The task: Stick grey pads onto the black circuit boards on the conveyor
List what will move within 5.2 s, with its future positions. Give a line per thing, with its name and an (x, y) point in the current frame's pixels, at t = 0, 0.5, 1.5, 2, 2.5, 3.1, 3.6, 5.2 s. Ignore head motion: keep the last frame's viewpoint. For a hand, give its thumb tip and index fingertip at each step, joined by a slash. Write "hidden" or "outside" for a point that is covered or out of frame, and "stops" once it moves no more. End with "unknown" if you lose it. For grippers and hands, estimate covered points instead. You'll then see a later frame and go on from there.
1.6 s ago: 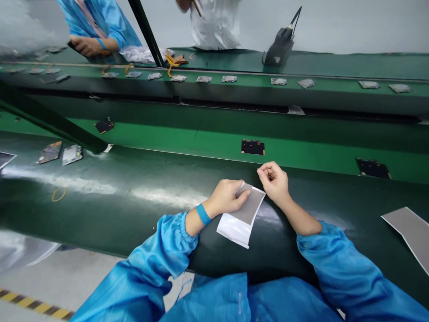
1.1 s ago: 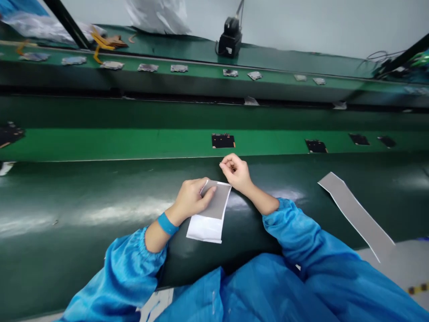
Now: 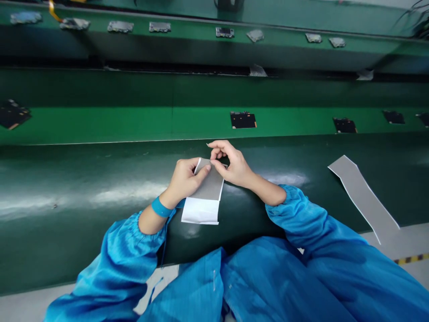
sheet of grey pads on white backing: (204, 191) (204, 191) (209, 198) (219, 206) (218, 208) (221, 206) (220, 206) hidden
left hand: (210, 167)/(200, 177) (210, 168)/(201, 177) (214, 172)/(204, 181) (225, 181)/(221, 183) (217, 196)/(222, 184) (224, 187)/(222, 184) (224, 182)/(223, 177) unknown
right hand: (215, 160)/(209, 149) (214, 160)/(208, 150) (218, 148)/(225, 130) (71, 111)/(58, 94) (70, 102)/(48, 88) (79, 122)/(62, 110) (92, 121)/(80, 109) (46, 135)/(43, 134)

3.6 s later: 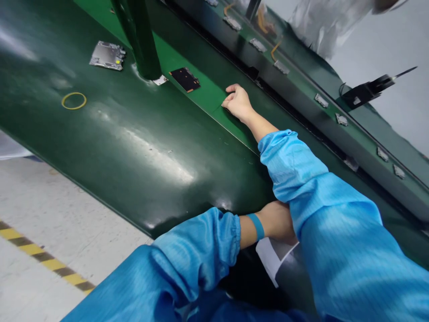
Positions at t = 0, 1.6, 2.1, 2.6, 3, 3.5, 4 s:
sheet of grey pads on white backing: (276, 250) hidden hidden (277, 246) (282, 224) (291, 232) (301, 237)
right hand: (223, 104)/(226, 93) (196, 93)/(199, 93) (201, 100)/(208, 96) (212, 107)/(225, 112) (310, 184)/(303, 187) (309, 210)/(307, 211) (315, 212)/(314, 214)

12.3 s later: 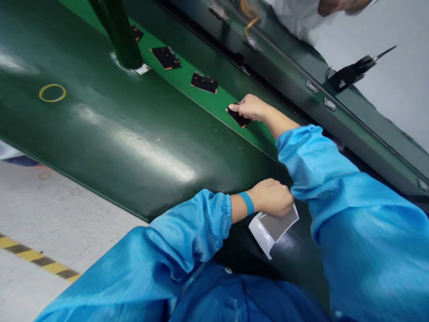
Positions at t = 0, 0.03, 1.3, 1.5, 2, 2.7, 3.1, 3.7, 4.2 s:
sheet of grey pads on white backing: (273, 224) (273, 224) (283, 217) (284, 217) (285, 203) (281, 204) (277, 201) (273, 200) (273, 200)
left hand: (292, 203)/(284, 202) (292, 202)/(283, 201) (295, 198)/(284, 200) (296, 199)/(285, 201) (300, 183)/(281, 184) (295, 191)/(282, 186) (292, 189)/(279, 187) (290, 192)/(277, 187) (289, 192)/(275, 187)
right hand: (233, 107)/(242, 112) (233, 107)/(242, 112) (300, 195)/(296, 195) (301, 196)/(300, 199) (302, 195)/(310, 188) (304, 195)/(306, 187) (296, 196)/(301, 185) (298, 195)/(300, 185) (295, 197)/(301, 186)

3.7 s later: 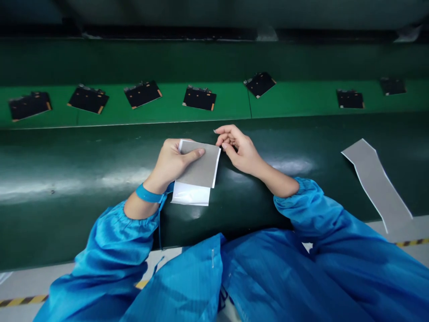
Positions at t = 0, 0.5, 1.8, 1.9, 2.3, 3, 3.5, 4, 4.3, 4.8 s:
sheet of grey pads on white backing: (196, 171) (195, 172) (192, 179) (193, 179) (194, 178) (192, 179) (193, 179) (193, 179) (194, 179) (193, 175)
left hand: (206, 151)/(200, 153) (205, 152)/(198, 154) (203, 159)/(200, 162) (203, 159)/(201, 162) (204, 159)/(202, 160) (203, 159)/(197, 163) (203, 159)/(199, 163) (204, 160)/(200, 163) (204, 159)/(203, 161) (203, 152)/(200, 154)
right hand: (224, 146)/(216, 135) (220, 150)/(214, 137) (181, 102)/(164, 94) (184, 102)/(166, 94) (190, 102)/(174, 94) (148, 98)/(150, 97) (155, 101)/(154, 101) (166, 101)/(165, 101) (176, 102)/(172, 101) (197, 117)/(205, 119)

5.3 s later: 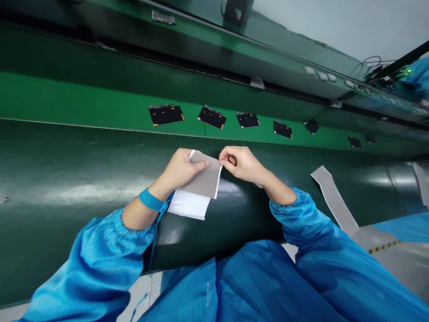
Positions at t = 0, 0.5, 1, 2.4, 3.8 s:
sheet of grey pads on white backing: (196, 184) (196, 186) (196, 186) (196, 188) (202, 198)
left hand: (212, 164)/(202, 168) (210, 165)/(203, 170) (210, 165)/(202, 169) (211, 167)/(205, 170) (215, 174)/(214, 168)
right hand: (222, 163)/(224, 165) (215, 158)/(223, 155) (217, 160)/(216, 152) (210, 127)/(200, 120) (81, 110)/(76, 110)

